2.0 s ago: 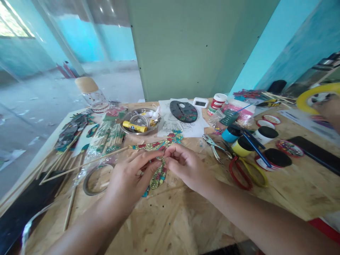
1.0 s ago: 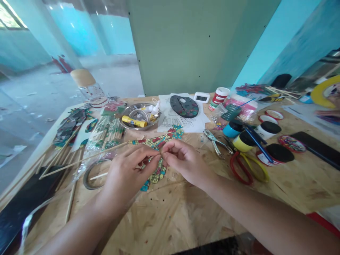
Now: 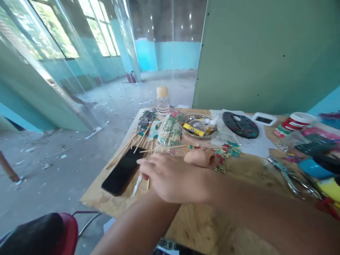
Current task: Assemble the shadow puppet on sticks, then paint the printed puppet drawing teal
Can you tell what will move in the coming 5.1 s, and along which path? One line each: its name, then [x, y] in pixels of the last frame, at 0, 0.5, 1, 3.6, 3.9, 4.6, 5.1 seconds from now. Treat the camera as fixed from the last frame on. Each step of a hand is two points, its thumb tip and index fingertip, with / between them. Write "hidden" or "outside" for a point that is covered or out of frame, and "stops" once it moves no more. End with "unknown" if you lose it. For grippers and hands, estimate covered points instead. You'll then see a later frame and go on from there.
colorful shadow puppet: [220, 162] [216, 161] [214, 160] [217, 159] [220, 159] [219, 166] [228, 160]
wooden control stick: [181, 163] [177, 161] [180, 162] [179, 162] [179, 162] [182, 162] [190, 164]
right hand: [152, 178]/[144, 180] [114, 192]/[115, 184] [112, 194]/[115, 195] unknown

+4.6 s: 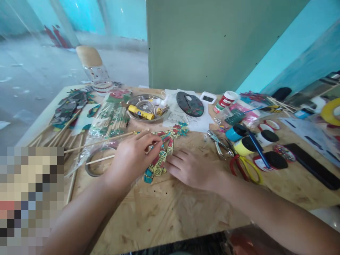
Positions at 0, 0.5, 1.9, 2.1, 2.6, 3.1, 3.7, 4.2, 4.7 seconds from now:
colorful shadow puppet: [164, 150] [170, 142] stops
wooden control stick: [112, 157] [120, 159] [126, 164] [125, 164] [126, 164] [126, 165] [127, 163] [129, 160] [128, 160]
left hand: [159, 143]/[159, 144] [165, 150]/[166, 151] [170, 159]/[172, 160] [171, 159]/[172, 161] [172, 159]/[173, 160] [170, 158]/[172, 157] stops
right hand: [169, 170]/[166, 168] [180, 154]/[178, 152] [184, 159]/[180, 157] [183, 161]/[179, 158] [184, 160]/[180, 160] [179, 155]/[178, 157] [176, 157]/[178, 158] [176, 158]/[176, 159] [175, 162]/[177, 162]

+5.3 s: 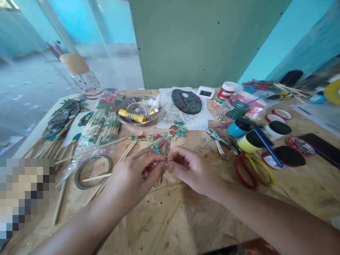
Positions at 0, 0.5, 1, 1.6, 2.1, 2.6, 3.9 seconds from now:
colorful shadow puppet: [162, 147] [160, 147] [146, 153] [152, 158] [152, 159] [156, 157] [160, 149]
wooden control stick: [110, 175] [113, 174] [146, 170] [135, 168] [128, 171] [150, 167] [110, 177]
black smartphone: [22, 195] [22, 195] [22, 195] [17, 203] [11, 205] outside outside
left hand: [161, 164]/[166, 162] [161, 164]/[165, 165] [113, 197]/[115, 198] [32, 193]/outside unknown

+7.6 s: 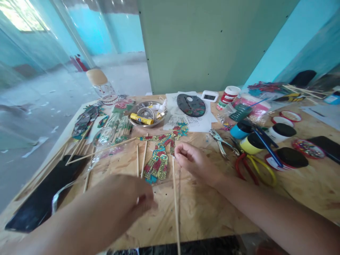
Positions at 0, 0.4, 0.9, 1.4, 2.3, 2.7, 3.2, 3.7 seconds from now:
colorful shadow puppet: [160, 154] [166, 146] [168, 146] [167, 147] [167, 145] [165, 146] [161, 153] [161, 153]
left hand: [153, 198]/[144, 204] [170, 155]/[172, 157] [176, 158]/[173, 159] [175, 161]/[171, 163] [176, 157]/[170, 162] [171, 155]/[170, 160] [151, 149]/[151, 150] [148, 151]/[141, 151]
right hand: [174, 155]/[177, 159] [175, 156]/[177, 158] [175, 157]/[177, 160] [175, 163]/[177, 164] [173, 158]/[174, 160] [173, 158]/[173, 159] [189, 133]/[188, 135] [185, 137]/[184, 139]

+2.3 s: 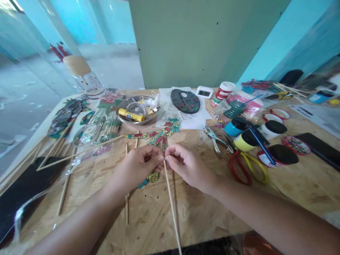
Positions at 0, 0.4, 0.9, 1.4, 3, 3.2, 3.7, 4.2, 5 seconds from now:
colorful shadow puppet: [159, 144] [157, 144] [153, 153] [153, 153] [153, 153] [153, 153] [153, 153] [153, 145] [153, 146]
wooden stick with eyelet tip: [137, 146] [137, 146] [137, 146] [130, 168] [132, 167] [136, 161] [140, 152] [146, 158] [148, 168]
left hand: [168, 157]/[162, 162] [164, 155]/[162, 160] [140, 149]/[141, 149] [138, 151]/[131, 151] [136, 159]/[132, 162] [138, 157]/[135, 163] [137, 155]/[137, 154] [157, 165]/[157, 166] [158, 172]/[149, 181]
right hand: [166, 158]/[166, 160] [165, 158]/[165, 159] [183, 131]/[182, 133] [179, 135]/[178, 137] [186, 141]/[176, 139] [187, 141]/[177, 139] [186, 140]/[177, 136] [168, 158]/[164, 156] [161, 170]/[155, 173]

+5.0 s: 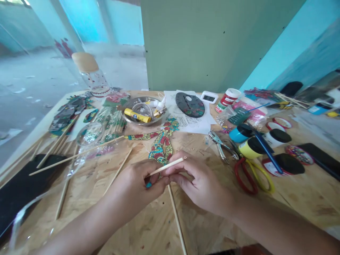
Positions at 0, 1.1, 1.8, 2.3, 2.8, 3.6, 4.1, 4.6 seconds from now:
left hand: [166, 177]/[156, 186] [162, 184]/[167, 189] [159, 176]/[161, 183] [159, 171]/[160, 175] [161, 173]/[163, 177] [167, 173]/[165, 180] [166, 175]/[163, 181] [165, 173]/[168, 171]
right hand: [171, 174]/[166, 178] [168, 186]/[169, 183] [168, 181]/[166, 182] [171, 176]/[164, 174] [173, 171]/[172, 180] [171, 177]/[168, 174] [173, 177]/[171, 178] [172, 171]/[172, 173]

